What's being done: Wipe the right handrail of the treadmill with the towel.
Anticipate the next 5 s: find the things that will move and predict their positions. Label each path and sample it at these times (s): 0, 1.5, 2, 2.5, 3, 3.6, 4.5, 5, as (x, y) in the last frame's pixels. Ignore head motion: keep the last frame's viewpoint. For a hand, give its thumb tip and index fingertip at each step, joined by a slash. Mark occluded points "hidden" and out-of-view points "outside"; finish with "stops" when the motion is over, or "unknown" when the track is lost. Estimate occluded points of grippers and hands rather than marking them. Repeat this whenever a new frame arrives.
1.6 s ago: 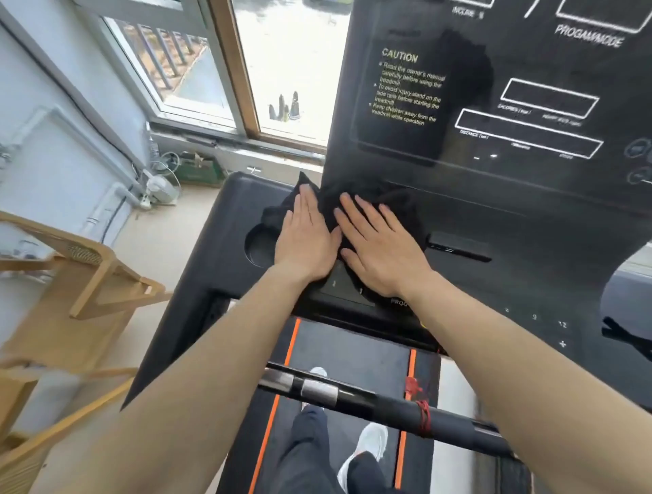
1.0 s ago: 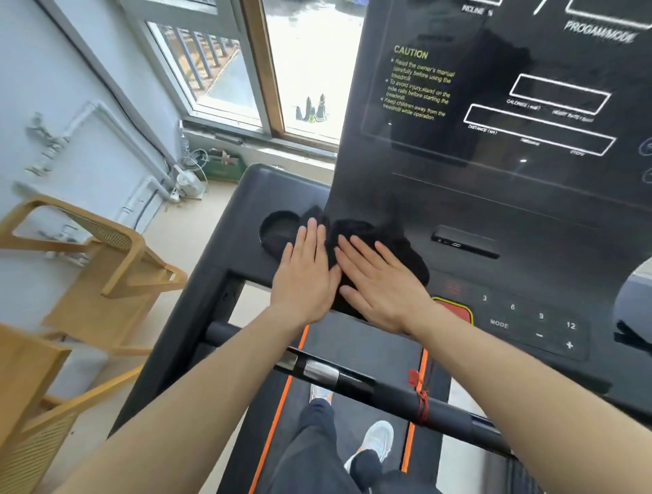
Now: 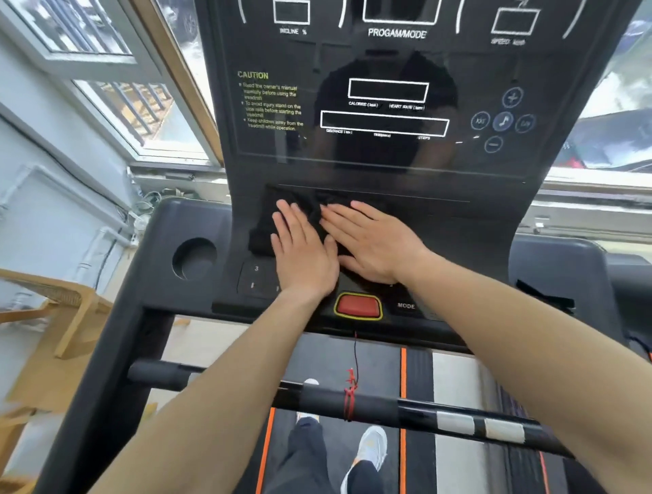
black towel: (326, 226) (412, 281) (284, 285) (448, 300) (465, 236) (481, 274) (572, 305) (568, 239)
left hand: (325, 237)/(290, 211) (391, 298)/(381, 260) (268, 313)/(253, 284) (432, 317)/(423, 277) (447, 259)/(440, 219) (464, 284)/(464, 244) (568, 324)/(551, 277) (579, 249)/(567, 223)
right hand: (337, 255)/(327, 217) (408, 308)/(405, 265) (273, 325)/(275, 278) (449, 328)/(445, 291) (463, 268)/(466, 232) (472, 293)/(477, 262) (585, 335)/(587, 305) (592, 246)/(593, 233)

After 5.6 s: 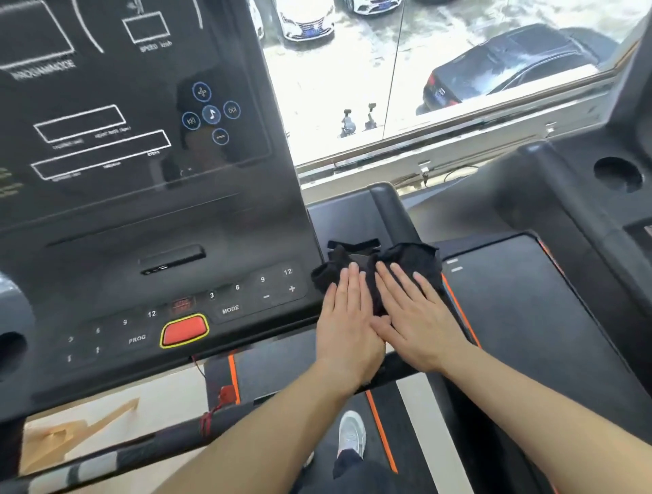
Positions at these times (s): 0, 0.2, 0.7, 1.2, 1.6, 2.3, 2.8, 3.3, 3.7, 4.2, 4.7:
black towel: (377, 270) (368, 235) (365, 183) (397, 268) (433, 317) (430, 292) (433, 300) (435, 315) (462, 383) (453, 370) (486, 425)
left hand: (377, 312)/(356, 271) (369, 269)/(352, 234) (372, 191)/(362, 171) (441, 303)/(408, 259) (432, 346)/(420, 346) (413, 297)/(411, 314) (423, 300)/(413, 302) (450, 346)/(421, 338) (459, 385)/(447, 383) (460, 388)/(437, 380) (488, 429)/(471, 429)
right hand: (374, 313)/(379, 276) (376, 258)/(371, 230) (374, 179)/(377, 176) (435, 276)/(428, 261) (459, 318)/(441, 328) (436, 316)/(441, 294) (444, 298)/(432, 305) (452, 314)/(439, 302) (480, 374)/(464, 362) (466, 338)/(447, 354) (510, 434)/(500, 433)

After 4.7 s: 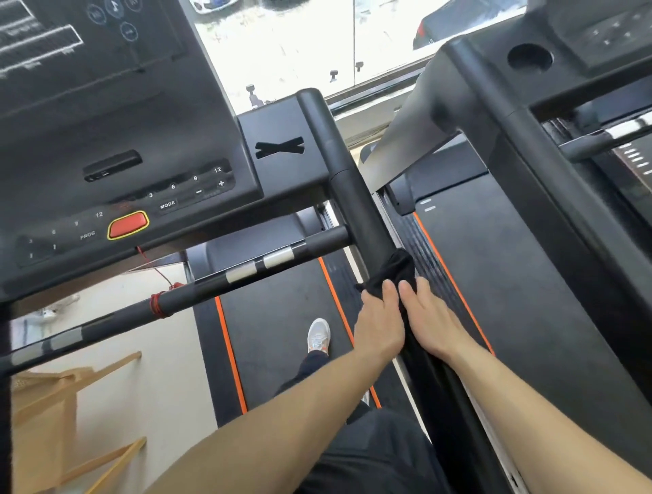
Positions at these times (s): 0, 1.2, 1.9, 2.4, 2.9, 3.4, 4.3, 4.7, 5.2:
black towel: (391, 280) (395, 294) (414, 328) (401, 304) outside outside outside outside (454, 423)
left hand: (388, 278)/(386, 292) (386, 299)/(379, 299) (405, 335)/(398, 337) (394, 317)/(381, 307) outside/(467, 478) outside/(454, 461) (465, 476)/(492, 477) (462, 482)/(490, 492) (417, 388)/(434, 379)
right hand: (404, 278)/(405, 288) (408, 289)/(404, 299) (423, 319)/(414, 331) (411, 306)/(411, 306) outside/(502, 492) outside outside outside/(504, 473) (474, 383)/(446, 381)

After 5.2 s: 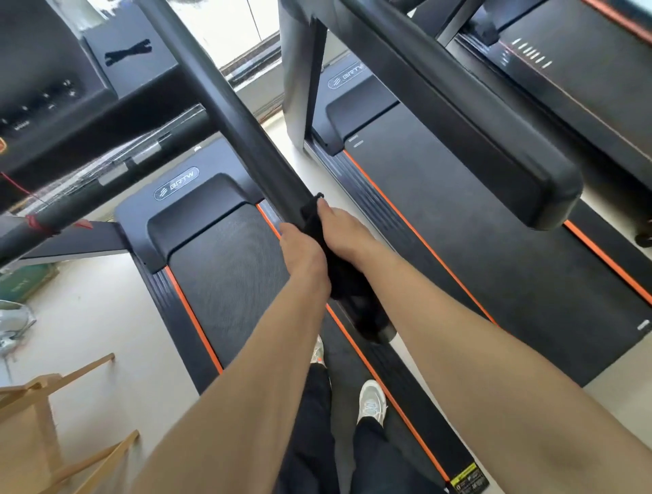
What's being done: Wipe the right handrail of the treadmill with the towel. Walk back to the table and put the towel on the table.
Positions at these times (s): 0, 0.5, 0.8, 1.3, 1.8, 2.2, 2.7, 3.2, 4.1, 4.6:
black towel: (328, 250) (380, 335) (329, 378) outside outside outside outside outside outside outside
left hand: (284, 223)/(310, 223) (347, 309)/(356, 318) (302, 347)/(309, 335) outside outside outside outside unknown
right hand: (323, 198)/(318, 219) (375, 286)/(375, 295) (331, 332)/(332, 324) outside outside outside outside unknown

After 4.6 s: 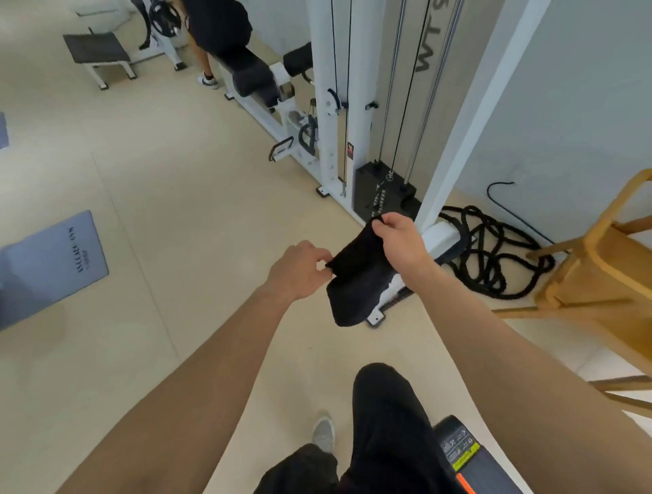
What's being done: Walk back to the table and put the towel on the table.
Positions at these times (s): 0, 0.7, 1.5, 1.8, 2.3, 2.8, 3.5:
black towel: (361, 273) (563, 211) outside outside outside outside outside
left hand: (331, 268)/(333, 264) (551, 190)/(562, 191) outside outside outside outside outside
right hand: (375, 221)/(373, 234) (627, 204)/(613, 213) outside outside outside outside outside

